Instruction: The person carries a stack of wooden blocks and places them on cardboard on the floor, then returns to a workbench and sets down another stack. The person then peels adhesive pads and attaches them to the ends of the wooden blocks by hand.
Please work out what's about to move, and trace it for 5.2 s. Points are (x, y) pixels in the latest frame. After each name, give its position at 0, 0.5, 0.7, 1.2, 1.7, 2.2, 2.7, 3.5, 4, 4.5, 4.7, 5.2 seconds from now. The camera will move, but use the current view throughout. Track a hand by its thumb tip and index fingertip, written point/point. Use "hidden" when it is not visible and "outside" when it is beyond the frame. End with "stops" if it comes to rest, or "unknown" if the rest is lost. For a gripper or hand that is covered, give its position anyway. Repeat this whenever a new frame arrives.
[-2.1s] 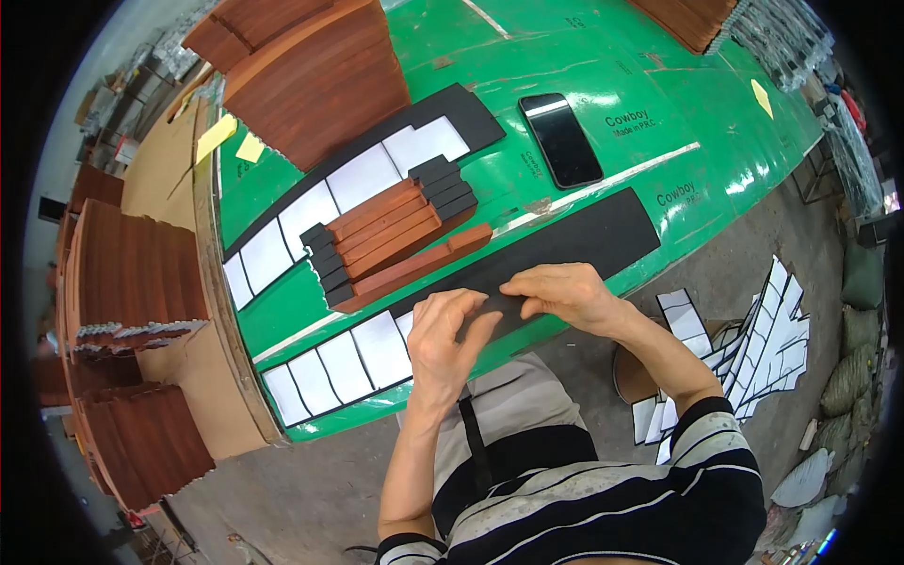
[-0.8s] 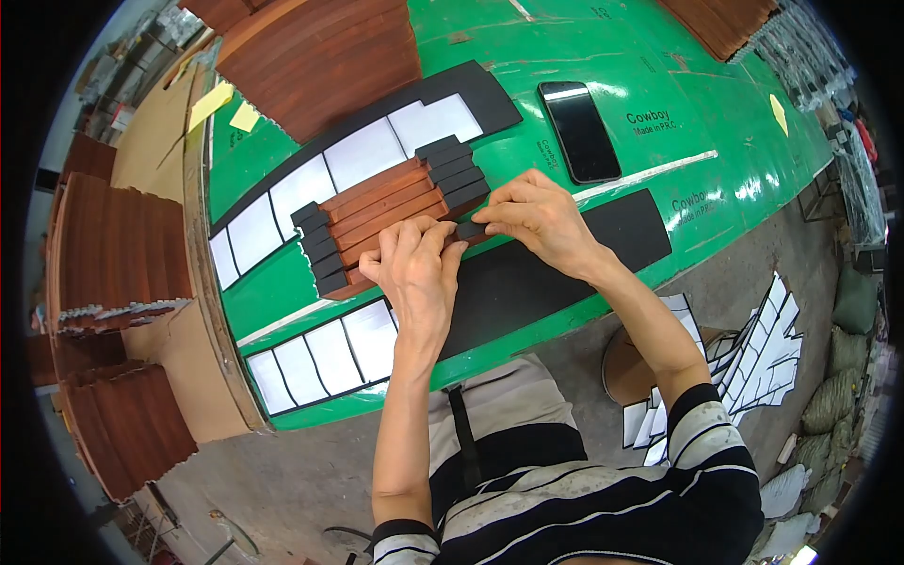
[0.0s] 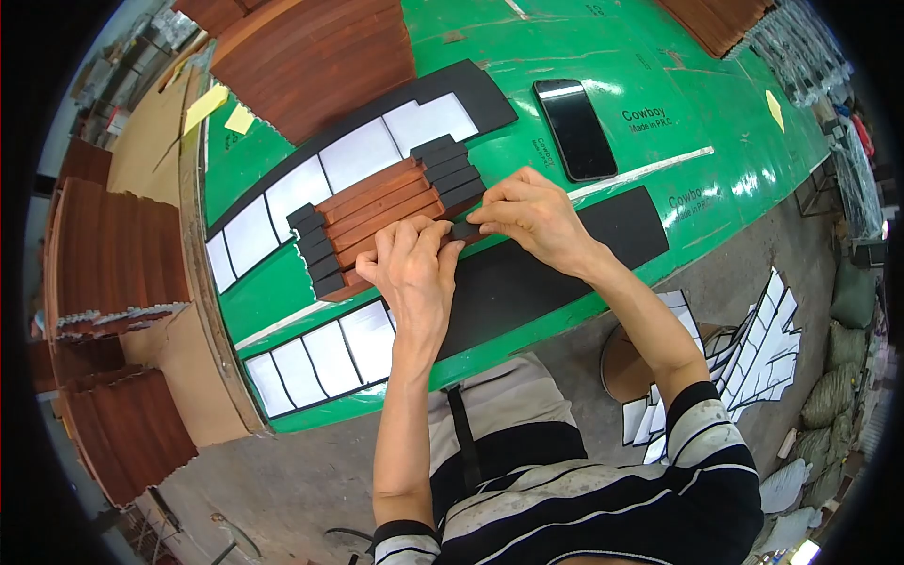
reddish-brown wooden block: (397, 263) (409, 258) (408, 258) (403, 261) (406, 243) (397, 239) stops
reddish-brown wooden block: hidden hidden hidden hidden outside outside (274, 2) (415, 258) stops
black adhesive pad: (465, 230) (476, 224) (476, 224) (480, 229) (472, 201) stops
left hand: (458, 247)/(444, 228) (458, 243)/(451, 225) (458, 243)/(453, 225) (452, 249)/(462, 233) (348, 308)/(322, 288) (219, 202)/(202, 178) (190, 77)/(181, 65) (344, 312)/(326, 295) (342, 338)/(311, 316) (412, 361)/(410, 348) (411, 360)/(411, 344) (407, 362)/(406, 342)
right hand: (486, 232)/(477, 217) (501, 226)/(494, 208) (498, 226)/(494, 210) (496, 212)/(490, 203) (503, 192)/(493, 190) (450, 2)/(445, 14) outside (500, 225)/(499, 204) (517, 238)/(521, 213) (412, 332)/(402, 321) (415, 325)/(405, 317) (404, 322)/(402, 310)

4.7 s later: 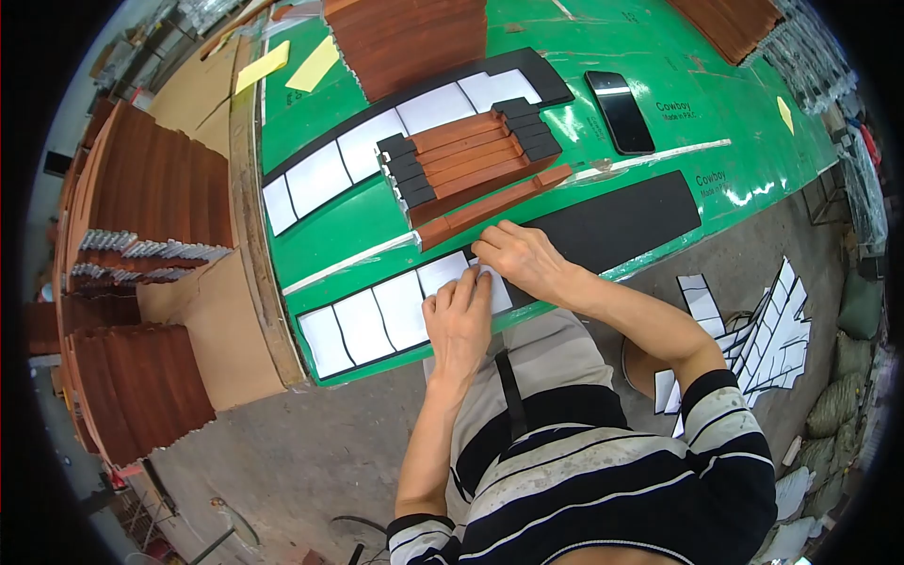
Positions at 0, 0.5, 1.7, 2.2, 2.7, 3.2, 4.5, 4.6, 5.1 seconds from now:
black adhesive pad: hidden (476, 249) (431, 226) (428, 228) (426, 230) (426, 224) (436, 223) (436, 224) (430, 227)
left hand: (483, 297)/(486, 280) (479, 299)/(482, 277) (424, 247)/(407, 226) (421, 244)/(409, 230) (420, 244)/(408, 230) (421, 239)/(407, 228) (425, 239)/(421, 225) (426, 239)/(420, 225) (422, 241)/(410, 226)
right hand: (489, 262)/(483, 253) (488, 250)/(487, 240) (442, 229)/(435, 210) (441, 234)/(433, 215) (440, 233)/(431, 216) (445, 224)/(437, 206) (446, 228)/(444, 212) (446, 226)/(445, 212) (449, 237)/(438, 210)

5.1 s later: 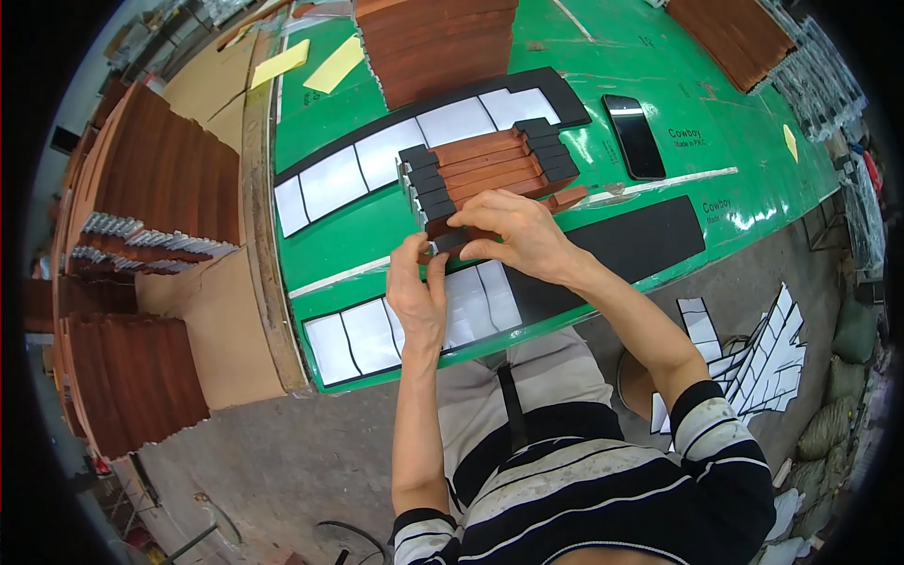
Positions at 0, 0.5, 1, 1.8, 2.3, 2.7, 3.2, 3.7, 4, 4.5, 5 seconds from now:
black adhesive pad: (449, 242) (445, 247) (458, 243) (483, 284) (483, 278) (454, 238) (454, 239) (452, 240) (450, 240) (454, 237) (458, 242)
left hand: (439, 254)/(430, 238) (439, 259)/(426, 242) (444, 260)/(432, 244) (480, 296)/(464, 273) (477, 303)/(458, 275) (446, 259)/(432, 240) (445, 256)/(432, 239) unknown
right hand: (468, 253)/(460, 225) (466, 254)/(466, 244) (477, 242)/(475, 227) (495, 296)/(482, 263) (498, 292)/(486, 272) (470, 244)/(462, 228) (469, 246)/(459, 230) (468, 245)/(459, 230) (468, 245)/(457, 230) (477, 236)/(468, 220) (492, 238)/(480, 223)

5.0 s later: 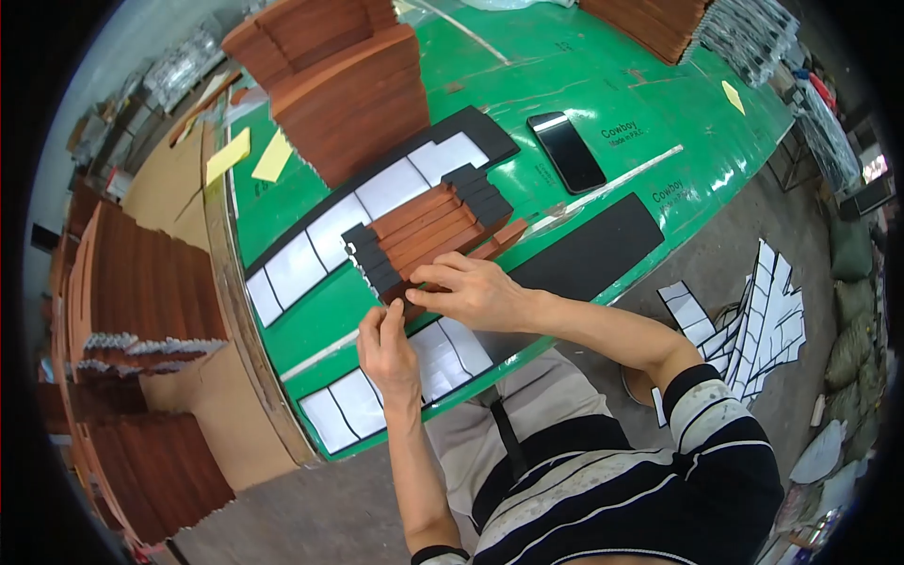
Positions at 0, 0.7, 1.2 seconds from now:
left hand: (395, 320)/(394, 302) (421, 180)/(437, 167) (409, 192)/(428, 181)
right hand: (435, 298)/(420, 289) (453, 136)/(450, 133) (449, 120)/(450, 119)

